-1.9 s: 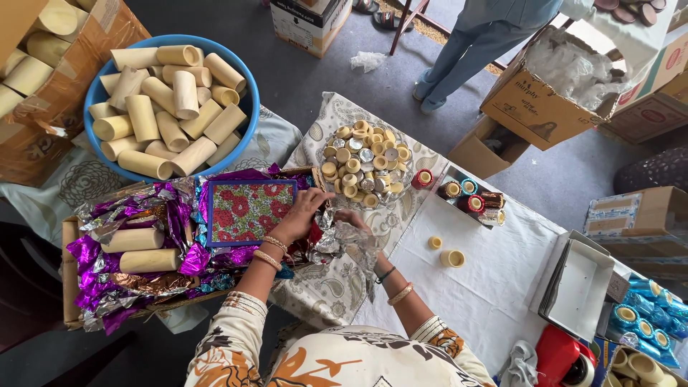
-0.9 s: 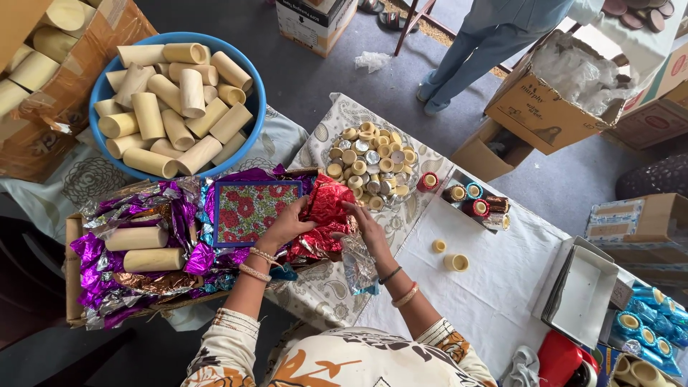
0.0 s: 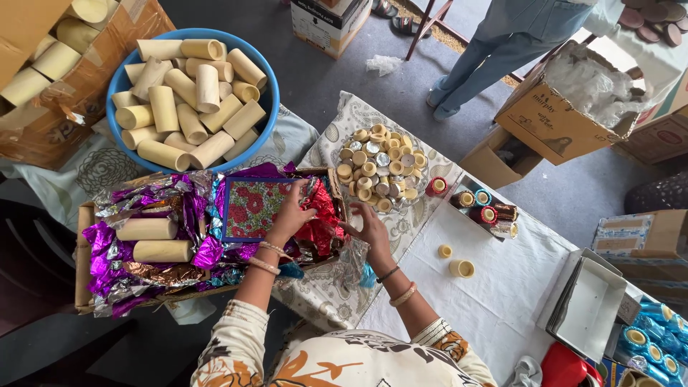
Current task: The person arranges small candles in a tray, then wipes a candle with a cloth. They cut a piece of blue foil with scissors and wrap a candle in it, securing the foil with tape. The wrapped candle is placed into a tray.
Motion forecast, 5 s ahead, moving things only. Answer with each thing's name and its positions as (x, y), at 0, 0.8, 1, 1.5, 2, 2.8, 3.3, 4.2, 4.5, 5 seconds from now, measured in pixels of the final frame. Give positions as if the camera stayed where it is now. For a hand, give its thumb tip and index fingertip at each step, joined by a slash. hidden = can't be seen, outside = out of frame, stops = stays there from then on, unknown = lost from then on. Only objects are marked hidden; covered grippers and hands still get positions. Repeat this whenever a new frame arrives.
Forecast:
blue foil sheet: (358, 267) (338, 262) (333, 261) (361, 278) (443, 295) (452, 295) (443, 289) (437, 306) (467, 306) (465, 295)
red foil sheets: (319, 215) (316, 210) (314, 202) (325, 222) stops
floral pad with blue border: (261, 210) (257, 208) (261, 207) (264, 211) (289, 223) stops
left hand: (319, 211)/(309, 180) (300, 177)/(292, 175) (300, 181)/(297, 177) (297, 198)/(303, 186) (452, 319)/(450, 264) (433, 287)/(436, 273) (423, 267)/(424, 264) (407, 282)/(408, 262) (461, 305)/(469, 284) (465, 281)/(466, 278)
right hand: (339, 227)/(351, 206) (320, 226)/(310, 201) (311, 240)/(305, 204) (348, 229)/(347, 223) (449, 256)/(454, 256) (487, 296)/(481, 301) (484, 294)/(485, 290) (467, 296)/(475, 283) (466, 291)/(473, 277) (489, 298)/(486, 289)

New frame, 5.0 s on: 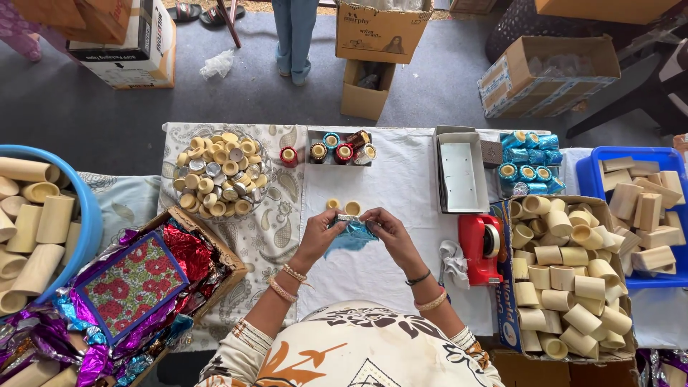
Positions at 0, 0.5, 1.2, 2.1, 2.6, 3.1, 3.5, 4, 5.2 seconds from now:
blue foil sheet: (350, 234) (354, 231) (350, 245) (352, 256) (350, 254) (345, 250) (344, 255) (346, 249) (350, 260)
left hand: (346, 223)/(347, 219) (346, 225)/(350, 218) (346, 234)/(350, 226) (342, 233)/(347, 227) (349, 228)/(348, 224) (350, 237)/(343, 204) (354, 238)/(345, 205) (353, 247)/(354, 212) (353, 259)/(359, 227)
right hand: (368, 225)/(363, 219) (364, 230)/(361, 217) (357, 239)/(360, 218) (355, 240)/(362, 218) (354, 242)/(360, 221) (365, 237)/(362, 225) (363, 233)/(361, 227) (360, 241)/(363, 236) (367, 241)/(361, 244)

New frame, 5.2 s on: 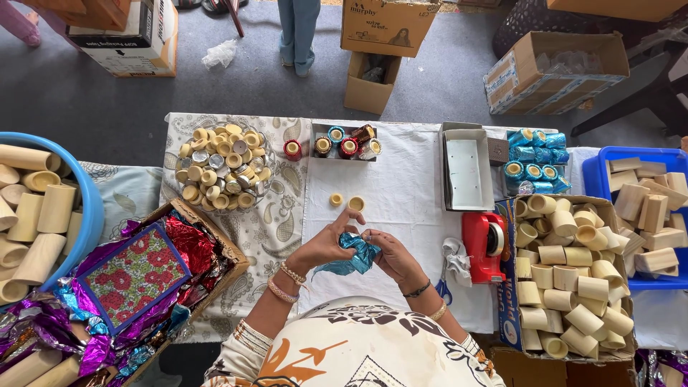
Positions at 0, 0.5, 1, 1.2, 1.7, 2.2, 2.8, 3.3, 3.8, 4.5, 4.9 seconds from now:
blue foil sheet: (353, 254) (356, 249) (352, 250) (350, 251) (343, 244) (337, 238) (339, 256) stops
blue-handled scissors: (443, 284) (443, 284) (443, 284) (443, 284) (441, 278) (419, 273) (379, 271) (377, 263) (377, 262) (373, 258) (372, 257)
left hand: (355, 252)/(362, 221) (360, 248)/(360, 217) (360, 242)/(359, 211) (344, 242)/(349, 216) (335, 230)/(343, 213) (347, 247)/(361, 236) (354, 232)/(354, 231) (351, 248)/(356, 228) stops
right hand: (369, 235)/(364, 238) (372, 242)/(370, 230) (376, 234)/(378, 224) (388, 233)/(389, 226) (442, 279)/(446, 272) (415, 288)/(426, 268) (377, 294)/(382, 280) (373, 279)/(377, 267) (373, 279)/(377, 265) (366, 277)/(375, 262) (365, 273)/(374, 257)

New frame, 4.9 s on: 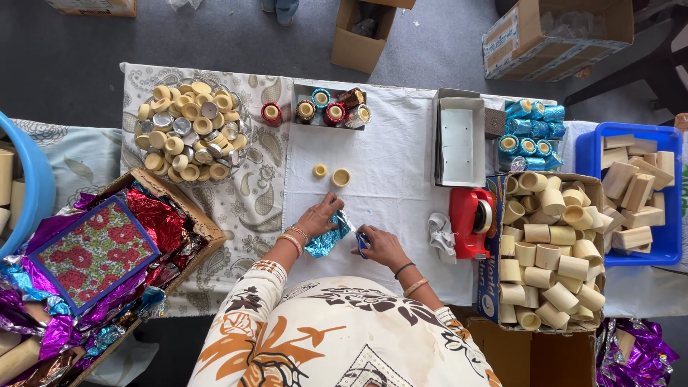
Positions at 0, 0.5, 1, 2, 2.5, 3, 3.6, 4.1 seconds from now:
blue foil sheet: (327, 236) (327, 237) (328, 237) (328, 236) (331, 234) (336, 221) (333, 221) (329, 213)
blue-handled scissors: (358, 236) (355, 233) (354, 233) (356, 224) (409, 236) stops
thin blue foil strip: hidden hidden hidden hidden (358, 207) (360, 204) (328, 206) (185, 267)
left hand: (336, 227)/(341, 207) (336, 229)/(342, 204) (336, 229)/(343, 201) (337, 230)/(345, 203) (335, 223)/(339, 197) (322, 219)/(324, 200) (325, 214)/(321, 212) (187, 275)/(187, 266)
right hand: (351, 252)/(360, 235) (348, 247)/(358, 232) (344, 243)/(356, 229) (348, 239)/(358, 223) (409, 245)/(414, 234) (362, 209)/(359, 205) (333, 224)/(331, 214) (332, 225)/(329, 214)

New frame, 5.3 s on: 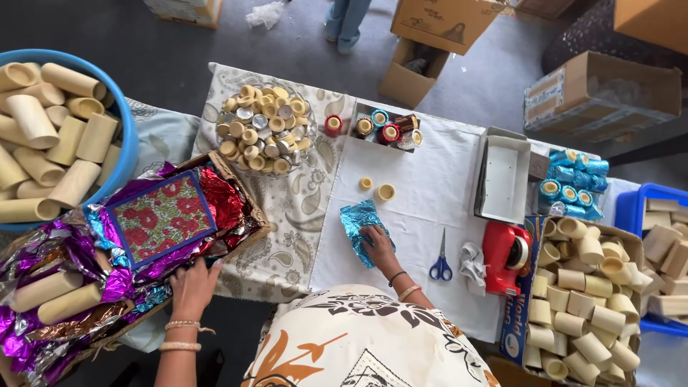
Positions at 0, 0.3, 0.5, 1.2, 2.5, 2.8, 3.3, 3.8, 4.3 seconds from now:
blue foil sheet: (362, 227) (361, 230) (362, 231) (376, 215) (369, 222) (373, 217) (377, 215) (380, 210) (381, 209)
cream cylindrical candle: (385, 192) (385, 192) (385, 192) (385, 192) (416, 190) (377, 213) (373, 218) (378, 217) (377, 211)
left hand: (219, 264)/(203, 270) (207, 271)/(199, 273) (254, 244)/(250, 242) (359, 204)/(361, 201) (353, 249)/(359, 224) (354, 244)/(365, 226) (357, 240)/(359, 234) (363, 226)/(362, 221) (367, 213)/(362, 211)
right hand: (363, 243)/(361, 232) (366, 246)/(362, 234) (364, 248)/(364, 234) (391, 222)/(393, 216) (405, 199)/(419, 180) (373, 230)/(376, 203) (374, 233)/(374, 216) (367, 235)/(376, 213) (379, 219)/(379, 211)

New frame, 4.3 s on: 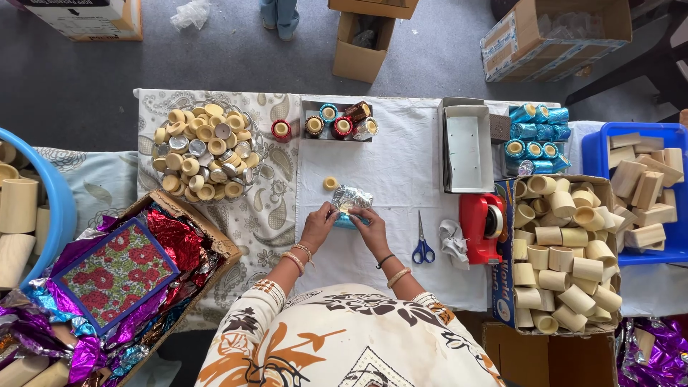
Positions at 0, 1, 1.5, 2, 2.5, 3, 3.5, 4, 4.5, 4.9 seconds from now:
right hand: (350, 218)/(349, 210) (351, 219)/(356, 212) (360, 210)/(354, 204) (358, 211)/(356, 204) (350, 215)/(352, 207) (363, 217)/(362, 211) (493, 263)/(493, 258) (483, 242)/(488, 240) (485, 243)/(486, 244) (481, 252)/(485, 251)

